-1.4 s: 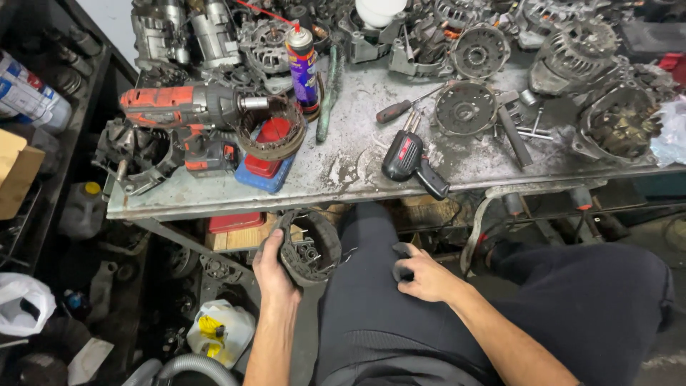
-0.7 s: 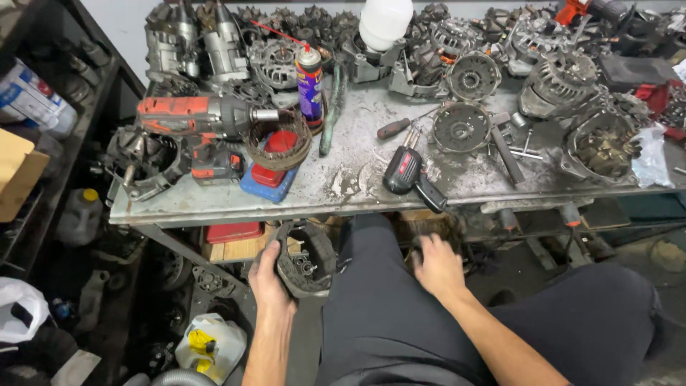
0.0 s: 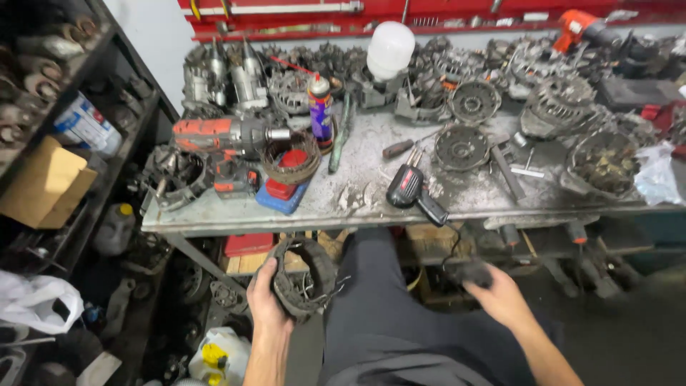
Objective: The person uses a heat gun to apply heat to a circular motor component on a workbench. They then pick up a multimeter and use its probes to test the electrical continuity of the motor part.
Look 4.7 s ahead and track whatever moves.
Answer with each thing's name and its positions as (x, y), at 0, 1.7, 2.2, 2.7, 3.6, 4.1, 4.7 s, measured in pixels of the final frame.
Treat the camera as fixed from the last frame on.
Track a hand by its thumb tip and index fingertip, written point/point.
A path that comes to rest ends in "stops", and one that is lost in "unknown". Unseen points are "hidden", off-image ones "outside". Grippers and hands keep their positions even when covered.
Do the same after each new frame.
dark metal stator ring: (304, 277) hidden hidden hidden (451, 199) (409, 208) (373, 204)

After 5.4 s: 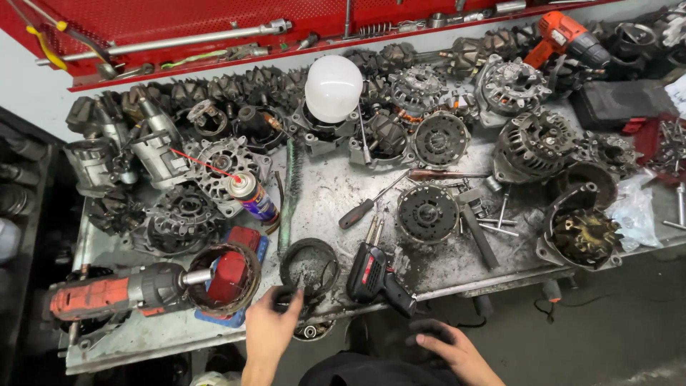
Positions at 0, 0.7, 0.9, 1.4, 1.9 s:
left hand: (298, 296)/(292, 296) (322, 265)/(324, 253) (322, 256)/(330, 251) (327, 261)/(329, 253) (341, 251)/(330, 238)
right hand: (423, 340)/(412, 329) (422, 344)/(412, 333) (432, 345)/(421, 335) (437, 346)/(426, 337) (438, 342)/(428, 333)

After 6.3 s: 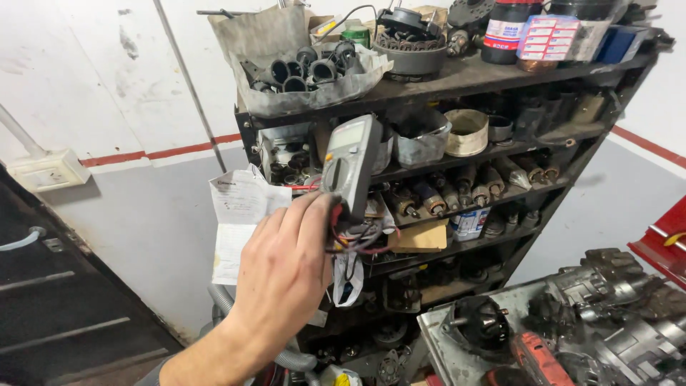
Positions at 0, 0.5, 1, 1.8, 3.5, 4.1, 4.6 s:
grey digital multimeter: (349, 168) outside outside outside (351, 258) outside outside
left hand: (323, 243)/(328, 192) outside outside/(526, 383) outside (337, 291)/(343, 277) outside outside

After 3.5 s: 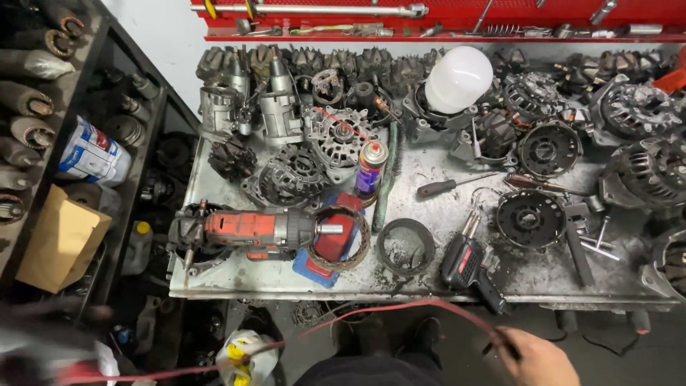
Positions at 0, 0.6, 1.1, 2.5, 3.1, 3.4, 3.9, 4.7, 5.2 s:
grey digital multimeter: (48, 348) (342, 329) (368, 324) (328, 294) (313, 297) (301, 296) (297, 301) (303, 286) (303, 276)
red test probe: (502, 341) (458, 298) (411, 327) (369, 267) (352, 265) (336, 233) (256, 203) (357, 284) (333, 265)
red and grey cordless impact wrench: (266, 228) (266, 228) (266, 228) (266, 228) (266, 228) (266, 228) (247, 224) (253, 222) (253, 222)
left hand: (95, 381)/(79, 366) (343, 362)/(353, 319) (371, 355)/(378, 315) (321, 324)/(318, 292) (304, 329)/(301, 305) (300, 325)/(292, 296) (297, 332)/(289, 298) (288, 314)/(286, 290) (287, 305)/(285, 280)
right hand: (498, 347)/(498, 330) (479, 351)/(461, 331) (415, 344)/(414, 328) (371, 274)/(375, 262) (359, 278)/(360, 261) (327, 248)/(341, 229) (287, 235)/(276, 200) (364, 280)/(372, 272) (340, 275)/(342, 264)

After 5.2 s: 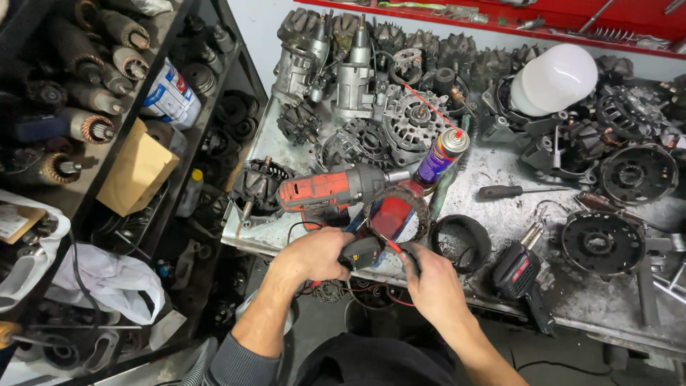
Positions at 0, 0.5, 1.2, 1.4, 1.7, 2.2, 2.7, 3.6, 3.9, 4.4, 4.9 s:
red test probe: (397, 249) (397, 248) (428, 251) (430, 252) (440, 243) (437, 246) (438, 218) (440, 224) (446, 205) (437, 203) (406, 256)
right hand: (403, 260)/(406, 250) (406, 257)/(403, 249) (435, 265)/(438, 250) (439, 266)/(441, 253) (446, 253)/(449, 247) (445, 258)/(443, 248) (450, 225)/(443, 220) (451, 230)/(447, 227) (454, 210)/(451, 210) (445, 207)/(446, 207) (416, 266)/(414, 255)

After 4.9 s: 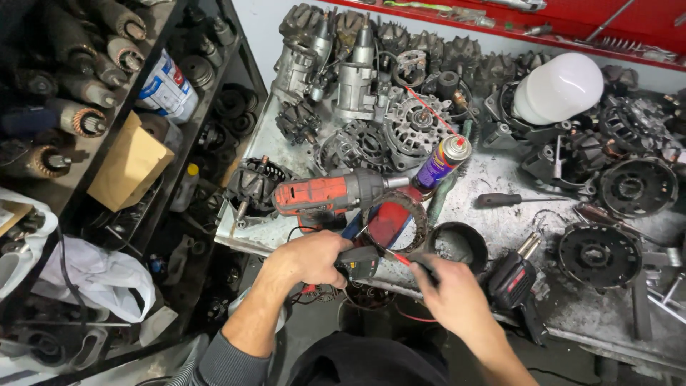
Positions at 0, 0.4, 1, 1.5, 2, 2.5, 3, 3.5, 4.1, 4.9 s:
grey digital multimeter: (358, 263) (358, 264) (381, 298) (396, 283) (397, 279) stops
red test probe: (405, 261) (400, 247) (437, 253) (430, 244) (427, 236) (451, 220) (443, 209) (436, 203) (436, 204) (440, 228)
left hand: (336, 286)/(338, 264) (335, 287)/(338, 264) (358, 320)/(355, 294) (376, 306)/(372, 282) (383, 307)/(381, 281) stops
right hand: (415, 271)/(413, 259) (408, 260)/(412, 248) (445, 265)/(447, 254) (439, 257)/(444, 244) (437, 239)/(431, 231) (459, 225)/(461, 216) (451, 215)/(450, 207) (440, 206)/(444, 201) (442, 208)/(446, 204) (449, 231)/(451, 229)

